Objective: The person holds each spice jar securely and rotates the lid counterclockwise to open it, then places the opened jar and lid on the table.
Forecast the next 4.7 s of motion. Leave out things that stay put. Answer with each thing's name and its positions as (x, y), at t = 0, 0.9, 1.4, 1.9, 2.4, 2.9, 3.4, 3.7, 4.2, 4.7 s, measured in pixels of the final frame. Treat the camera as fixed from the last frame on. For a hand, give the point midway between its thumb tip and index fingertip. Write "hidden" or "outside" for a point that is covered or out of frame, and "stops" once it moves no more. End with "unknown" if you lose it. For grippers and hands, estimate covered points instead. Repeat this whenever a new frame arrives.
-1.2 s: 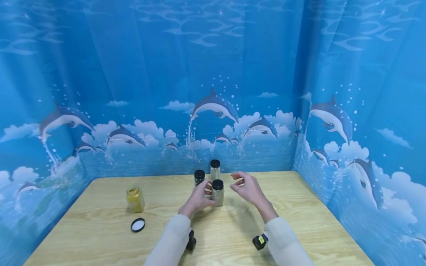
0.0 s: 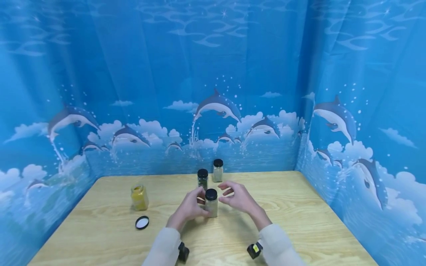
glass jar of beige spice: (211, 206) (208, 214) stops
black jar lid with white lining: (211, 194) (208, 202) stops
left hand: (208, 207) (204, 217) stops
right hand: (218, 193) (213, 203) (209, 206) stops

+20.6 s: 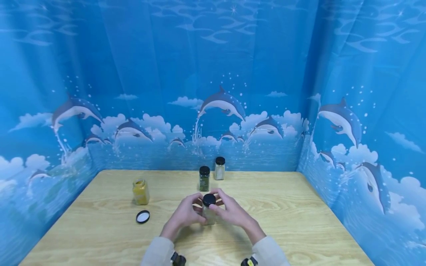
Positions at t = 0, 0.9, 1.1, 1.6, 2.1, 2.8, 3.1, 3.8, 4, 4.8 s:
glass jar of beige spice: (208, 213) (209, 213) (209, 213) (208, 213) (209, 213) (209, 213) (209, 212) (187, 205) (178, 201) (171, 190)
black jar lid with white lining: (209, 199) (209, 200) (209, 199) (209, 199) (209, 199) (210, 199) (214, 195) (214, 205) (209, 204) (179, 212)
left hand: (206, 214) (207, 215) (207, 215) (206, 215) (206, 215) (207, 215) (206, 215) (184, 208) (176, 204) (167, 190)
right hand: (208, 200) (207, 200) (208, 200) (208, 198) (207, 200) (208, 198) (212, 195) (214, 207) (205, 207) (175, 214)

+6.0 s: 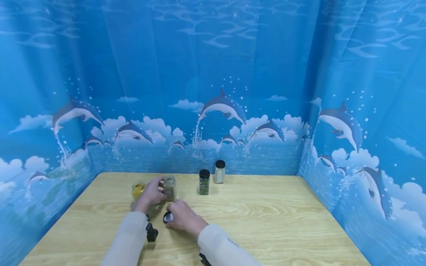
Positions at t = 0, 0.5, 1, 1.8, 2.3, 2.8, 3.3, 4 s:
black-lidded jar of green herbs: (204, 182) (204, 182) (204, 182) (204, 182) (204, 186) (206, 190) (207, 195) (208, 204)
left hand: (165, 189) (164, 186) (177, 167) (202, 180) (203, 187) (204, 191) (204, 197) (205, 209)
right hand: (166, 220) (170, 215) (194, 200) (216, 191) (219, 193) (221, 194) (221, 195) (220, 199)

